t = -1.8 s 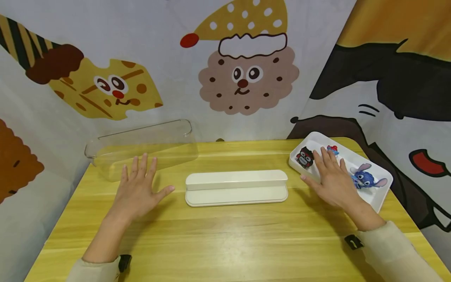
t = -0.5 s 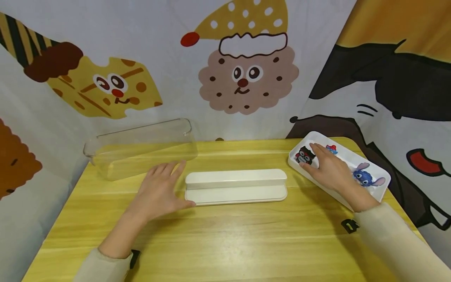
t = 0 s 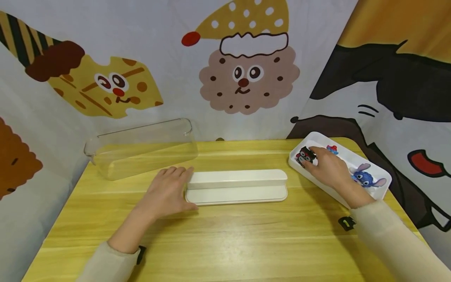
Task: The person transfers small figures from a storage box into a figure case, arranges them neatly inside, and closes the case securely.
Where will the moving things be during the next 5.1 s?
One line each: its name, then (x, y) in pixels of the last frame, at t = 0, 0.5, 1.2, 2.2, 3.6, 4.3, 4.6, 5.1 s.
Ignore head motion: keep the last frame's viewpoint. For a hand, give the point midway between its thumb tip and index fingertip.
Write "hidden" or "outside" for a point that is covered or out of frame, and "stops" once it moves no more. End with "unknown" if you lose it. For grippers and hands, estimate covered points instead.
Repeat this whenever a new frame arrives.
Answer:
black bear figure: (306, 156) (306, 157) (306, 152) (292, 150) (248, 158) (218, 175) (209, 181) (202, 189)
right hand: (309, 155) (310, 155) (312, 149) (298, 147) (255, 157) (221, 174) (213, 180) (206, 187)

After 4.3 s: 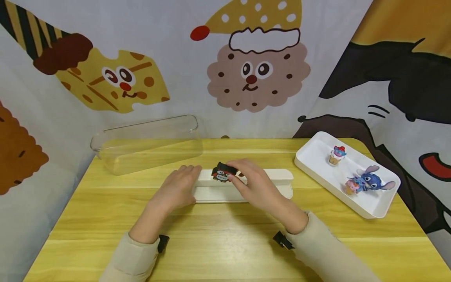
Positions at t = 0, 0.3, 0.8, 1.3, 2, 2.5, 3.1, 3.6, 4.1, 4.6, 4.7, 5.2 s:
black bear figure: (223, 173) (214, 179) (207, 187) stops
right hand: (227, 172) (218, 178) (212, 185) (208, 186) (231, 168) (277, 162) (327, 163) (355, 173) (357, 182) stops

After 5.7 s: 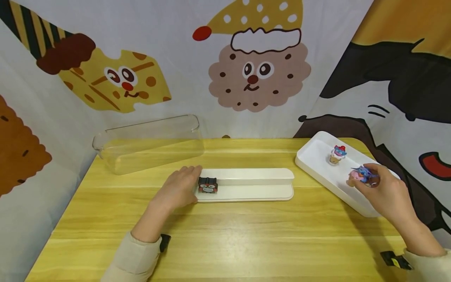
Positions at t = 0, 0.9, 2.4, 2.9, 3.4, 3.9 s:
small blue and pink Stitch figure: (359, 176) (338, 167) (276, 168) (260, 172) (246, 178) (237, 179)
right hand: (362, 176) (340, 168) (277, 169) (261, 172) (245, 178) (236, 179)

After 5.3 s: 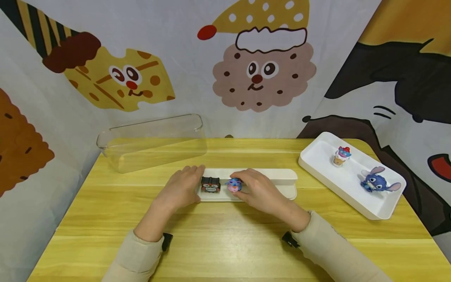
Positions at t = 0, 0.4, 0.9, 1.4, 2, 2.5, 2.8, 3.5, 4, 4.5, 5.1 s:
right hand: (233, 186) (236, 184) (252, 175) (285, 171) (331, 166) (370, 169) (380, 173) (382, 185) (383, 184) (385, 184) (382, 179)

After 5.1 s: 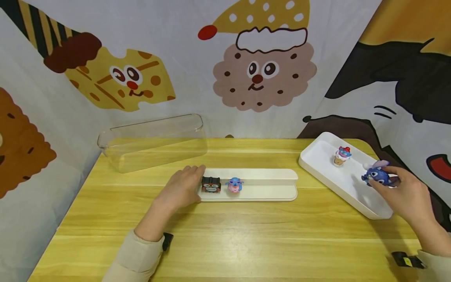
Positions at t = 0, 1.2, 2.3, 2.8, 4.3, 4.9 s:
big-eared blue Stitch figure: (377, 175) (354, 170) (325, 167) (309, 169) (269, 183) (262, 187)
right hand: (383, 179) (360, 172) (327, 171) (311, 172) (270, 185) (264, 190)

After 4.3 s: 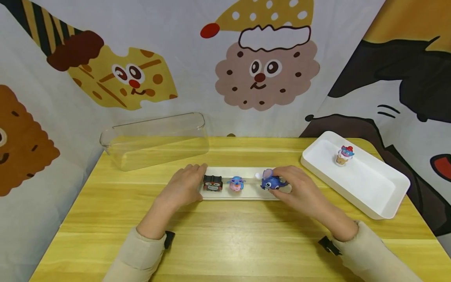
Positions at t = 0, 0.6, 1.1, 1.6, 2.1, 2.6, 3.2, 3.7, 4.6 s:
right hand: (272, 185) (266, 189) (264, 189) (264, 190) (265, 189) (290, 175) (328, 151) (344, 147) (344, 155)

